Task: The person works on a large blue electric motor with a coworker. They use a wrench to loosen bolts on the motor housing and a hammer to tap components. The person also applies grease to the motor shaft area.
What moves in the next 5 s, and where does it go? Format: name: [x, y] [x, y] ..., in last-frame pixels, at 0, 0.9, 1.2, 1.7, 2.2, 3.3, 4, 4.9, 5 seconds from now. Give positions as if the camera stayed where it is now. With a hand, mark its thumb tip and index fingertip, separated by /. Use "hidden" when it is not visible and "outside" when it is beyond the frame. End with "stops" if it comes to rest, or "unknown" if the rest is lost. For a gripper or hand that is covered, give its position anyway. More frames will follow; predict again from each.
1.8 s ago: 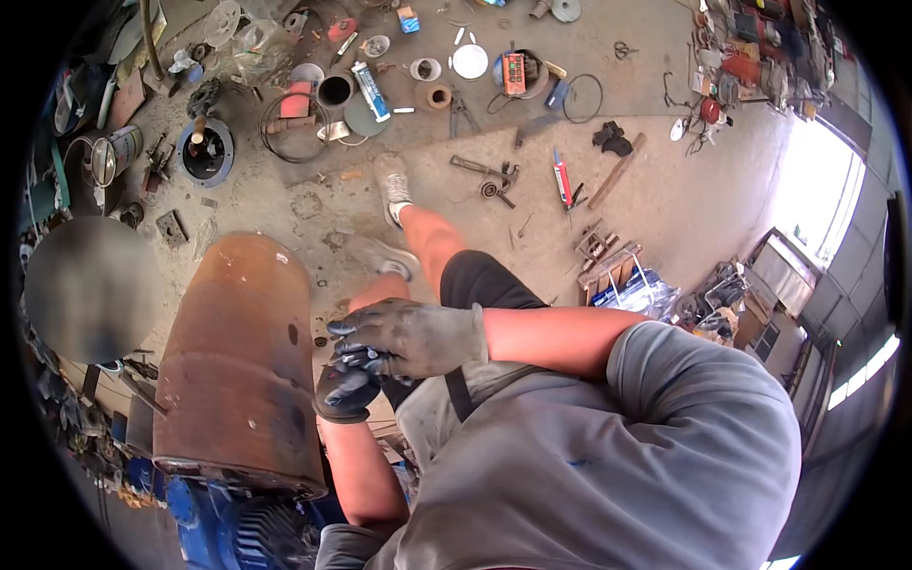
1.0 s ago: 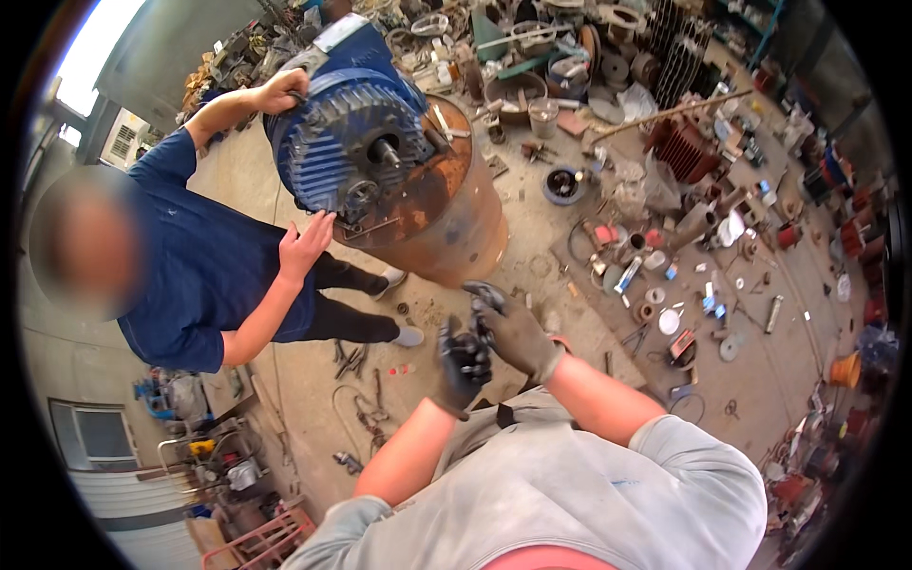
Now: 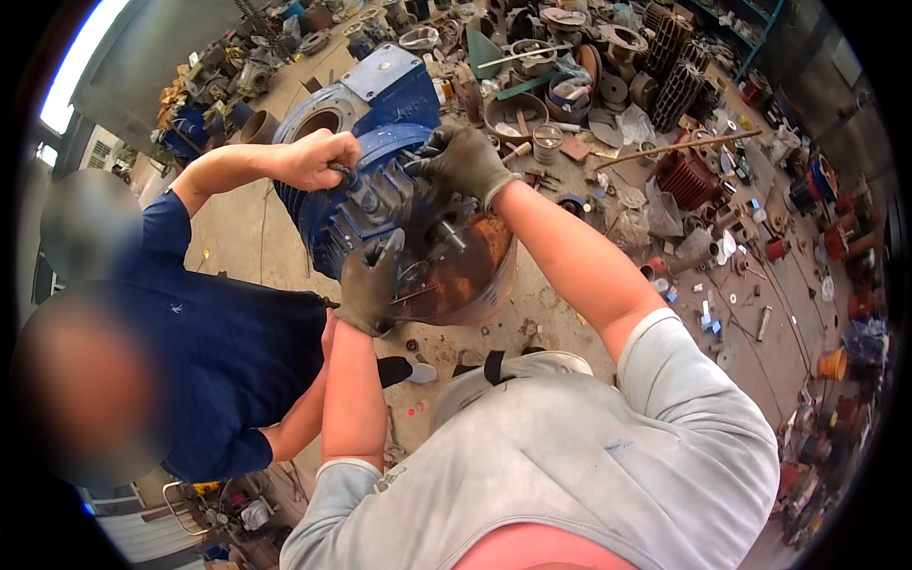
left hand: [400, 238]/[392, 259] [410, 243]/[402, 261] [410, 242]/[403, 259] [408, 240]/[398, 263] [404, 239]/[395, 266] [407, 234]/[400, 256] [408, 237]/[403, 251] [417, 265]/[408, 263] [417, 266]/[408, 263]
right hand: [406, 169]/[429, 161] [408, 163]/[432, 152] [407, 161]/[433, 152] [407, 160]/[434, 150] [404, 160]/[428, 150] [407, 157]/[429, 146] [429, 151]/[440, 147] [345, 242]/[345, 232] [344, 241]/[345, 230]

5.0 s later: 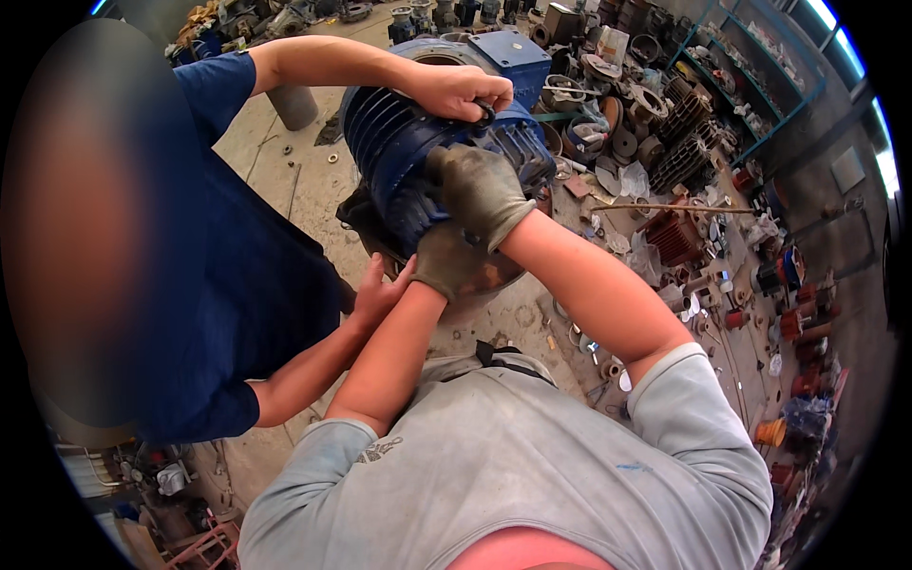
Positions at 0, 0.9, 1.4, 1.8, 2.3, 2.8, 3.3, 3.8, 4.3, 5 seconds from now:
left hand: [488, 232]/[471, 229] [484, 247]/[473, 210] [459, 224]/[464, 196] [473, 156]/[492, 138] [454, 87]/[475, 88] [447, 75]/[469, 76] [433, 57]/[460, 56] [452, 76]/[471, 77] [450, 84]/[470, 84] [467, 232]/[463, 203]
right hand: [435, 181]/[440, 170] [442, 168]/[444, 160] [436, 177]/[440, 163] [435, 169]/[437, 157] [427, 158]/[428, 155] [419, 147]/[423, 139] [405, 135]/[409, 127] [421, 143]/[422, 138] [415, 152]/[419, 145] [432, 174]/[443, 161]

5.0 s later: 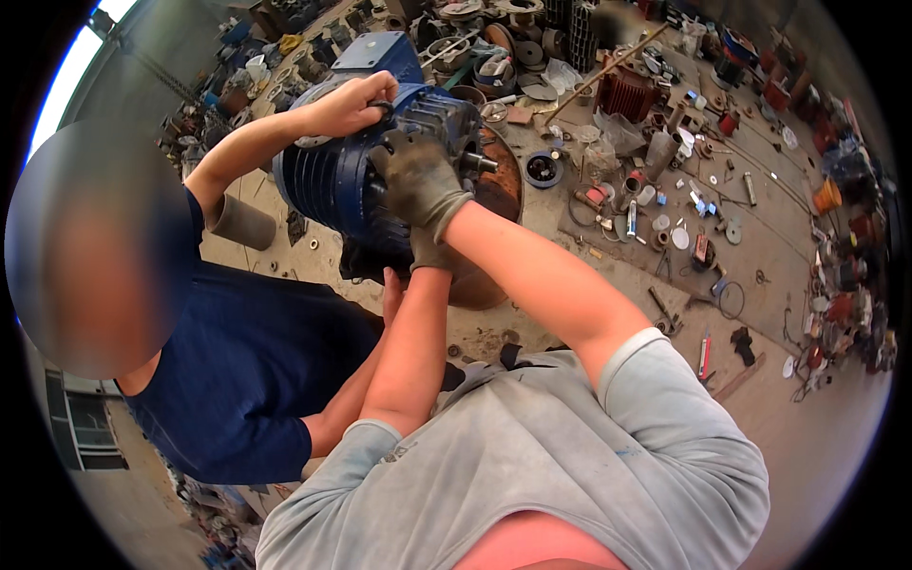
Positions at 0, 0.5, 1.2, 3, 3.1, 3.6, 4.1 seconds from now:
left hand: [450, 210]/[430, 191] [460, 203]/[432, 180] [534, 328]/[522, 332] [362, 531]/[370, 535] [339, 525]/[347, 531] [230, 444]/[234, 446] [213, 366]/[214, 371]
right hand: [381, 183]/[382, 167] [380, 183]/[387, 166] [528, 319]/[519, 328] [309, 407]/[319, 403] [265, 395]/[275, 393] [239, 313]/[241, 308] [253, 264]/[254, 264]

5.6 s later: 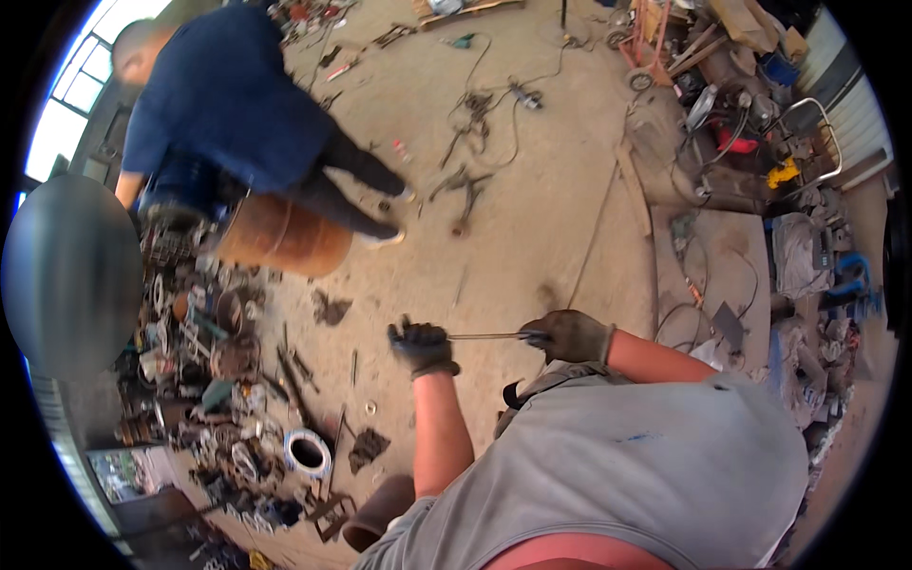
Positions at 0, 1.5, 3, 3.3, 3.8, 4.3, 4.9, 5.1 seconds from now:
long L-shaped hex key wrench: [483, 336] [338, 51] [211, 198] [213, 199] [214, 196] [211, 199] stops
left hand: [381, 332]/[397, 319] [269, 62]/[273, 67] [173, 142]/[175, 144] [171, 141]/[172, 143] [174, 143]/[175, 143] [174, 144]/[176, 144] [175, 142]/[176, 146] [178, 148]/[179, 152]
right hand: [537, 343]/[530, 334] [329, 32]/[328, 37] [177, 113]/[175, 124] [176, 125]/[181, 131] [176, 119]/[176, 124] stops

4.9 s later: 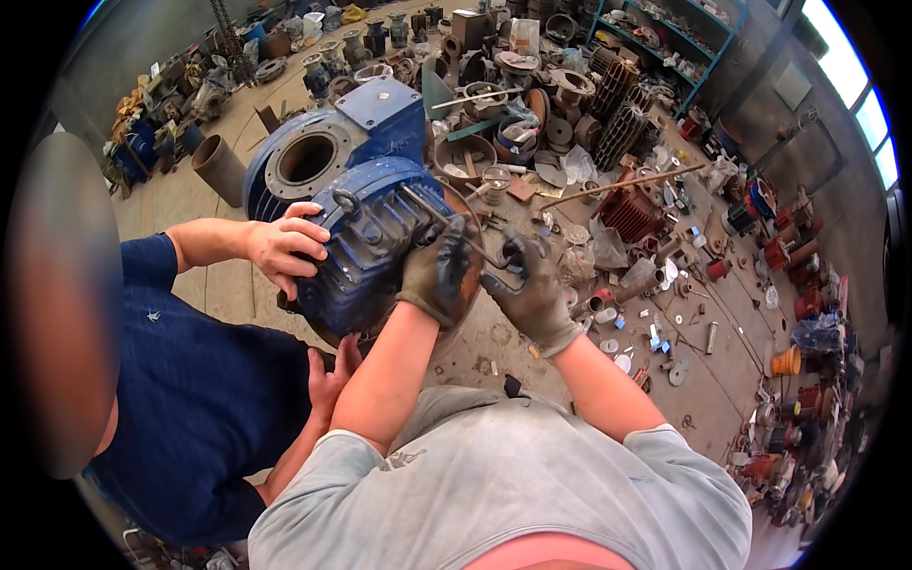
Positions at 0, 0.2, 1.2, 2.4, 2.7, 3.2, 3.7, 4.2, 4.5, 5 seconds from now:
long L-shaped hex key wrench: [453, 227] [449, 223] [446, 228] [452, 219] [449, 226] [445, 230] [447, 239] [385, 317] [363, 309] [376, 303]
left hand: [455, 222]/[465, 219] [451, 223]/[459, 218] [440, 211]/[450, 213] [446, 209]/[453, 210] [436, 211]/[446, 217] [425, 210]/[442, 214] [446, 229]/[454, 229] [369, 304]/[393, 291] [349, 295]/[375, 281] [373, 288]/[387, 290]
right hand: [496, 262]/[504, 236] [488, 272]/[494, 242] [485, 266]/[504, 251] [488, 252]/[487, 240] [486, 262]/[490, 235] [493, 258]/[490, 244] [484, 276]/[468, 288] [428, 363]/[421, 342] [398, 358]/[392, 333] [421, 340]/[413, 328]

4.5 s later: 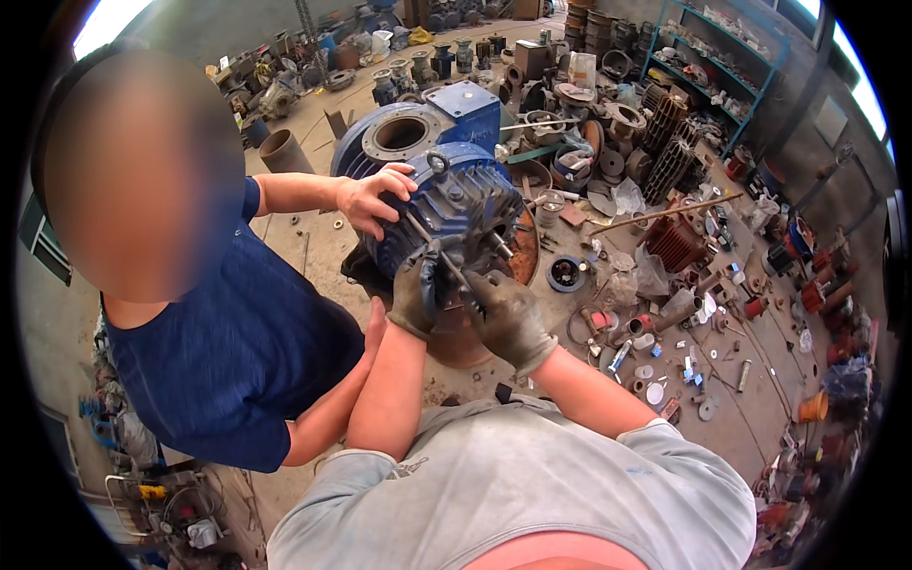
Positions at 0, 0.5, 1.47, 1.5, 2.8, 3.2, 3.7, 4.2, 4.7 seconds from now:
left hand: [429, 245]/[453, 240] [449, 247]/[460, 252] [459, 252]/[465, 256] [460, 252]/[465, 256] [460, 245]/[468, 249] [454, 244]/[463, 249] stops
right hand: [468, 296]/[466, 275] [489, 286]/[481, 281] [484, 296]/[494, 271] [488, 292]/[494, 272] [473, 304]/[473, 280] [486, 284]/[484, 279] [466, 303]/[471, 273] [478, 292]/[483, 282] [473, 293]/[465, 286]

